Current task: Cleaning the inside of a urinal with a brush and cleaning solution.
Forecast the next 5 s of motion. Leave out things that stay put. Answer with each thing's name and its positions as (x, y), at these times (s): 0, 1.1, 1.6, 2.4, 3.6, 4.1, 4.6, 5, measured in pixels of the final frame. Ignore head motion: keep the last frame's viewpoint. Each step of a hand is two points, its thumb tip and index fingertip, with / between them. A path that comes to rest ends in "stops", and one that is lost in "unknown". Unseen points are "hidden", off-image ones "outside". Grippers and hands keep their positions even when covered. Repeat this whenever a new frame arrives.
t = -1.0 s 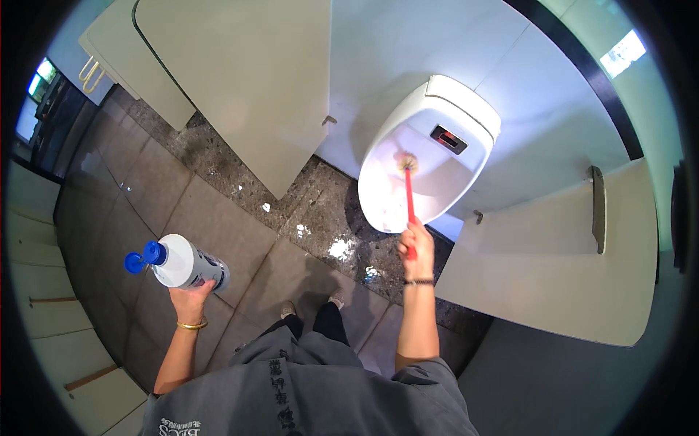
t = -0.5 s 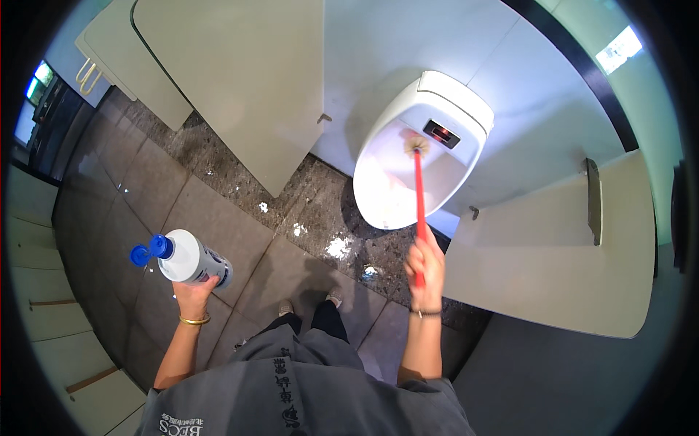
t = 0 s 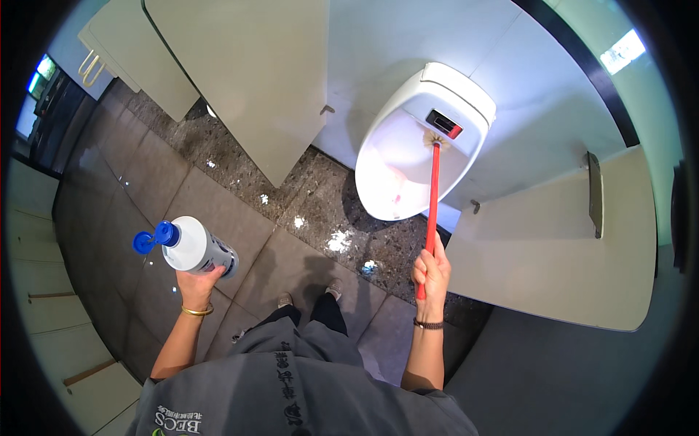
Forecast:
white cleaner bottle with blue cap: (198, 247) (201, 246) (193, 252) (188, 256) (148, 266) (105, 260) (94, 261) (90, 237)
red-handled toilet brush: (433, 213) (410, 199) (425, 209) (422, 196) (378, 220) (233, 226) (221, 132) (206, 127)
left hand: (225, 269)/(196, 239) (229, 270)/(198, 238) (222, 273)/(192, 244) (215, 271)/(185, 249) (169, 272)/(141, 262) (119, 265)/(101, 261) (104, 260)/(90, 260) (101, 233)/(86, 238)
right hand: (419, 249)/(430, 226) (402, 222)/(409, 204) (413, 234)/(419, 215) (419, 222)/(423, 206) (371, 254)/(383, 236) (238, 250)/(242, 238) (221, 147)/(227, 140) (210, 149)/(213, 140)

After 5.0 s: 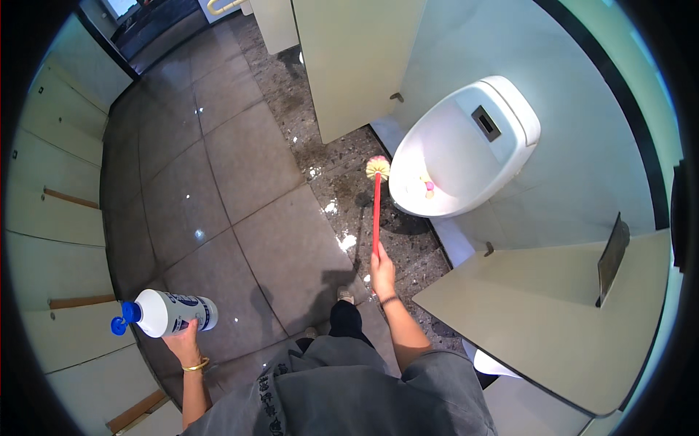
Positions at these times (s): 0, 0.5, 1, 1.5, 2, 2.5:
white cleaner bottle with blue cap: (171, 313) (186, 289) (197, 271) (209, 267) (199, 285) (198, 295)
red-handled toilet brush: (377, 218) (400, 219) (397, 227) (401, 219) (391, 223) (392, 231)
left hand: (194, 319)/(163, 307) (206, 298)/(177, 285) (223, 284)/(190, 264) (234, 280)/(200, 262) (221, 293)/(188, 278) (222, 303)/(186, 288)
right hand: (374, 255)/(380, 241) (390, 251)/(399, 236) (387, 271)/(397, 252) (392, 258)/(403, 240) (396, 273)/(401, 254) (394, 281)/(401, 261)

